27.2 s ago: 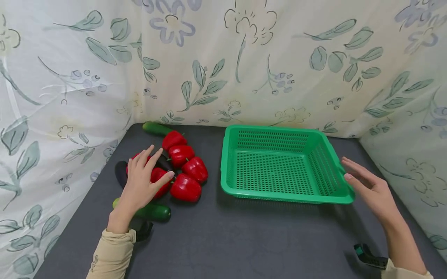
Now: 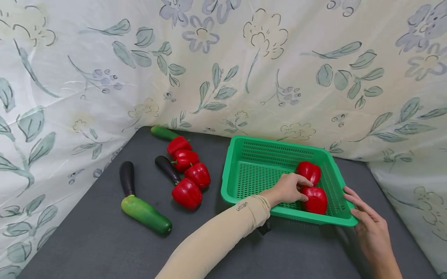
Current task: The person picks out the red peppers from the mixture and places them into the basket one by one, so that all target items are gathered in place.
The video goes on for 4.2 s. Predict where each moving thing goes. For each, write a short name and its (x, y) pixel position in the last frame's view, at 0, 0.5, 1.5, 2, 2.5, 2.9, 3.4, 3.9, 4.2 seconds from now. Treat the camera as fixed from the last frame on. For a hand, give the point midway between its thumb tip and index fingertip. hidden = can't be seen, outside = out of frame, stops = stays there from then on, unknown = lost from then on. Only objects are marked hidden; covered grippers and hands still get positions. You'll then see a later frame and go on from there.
red bell pepper: (186, 195) (186, 195) (186, 195) (186, 195) (186, 195) (186, 191) (181, 188) stops
left hand: (313, 193) (311, 194) (302, 196) (221, 172) (195, 186) (193, 187) (187, 185) stops

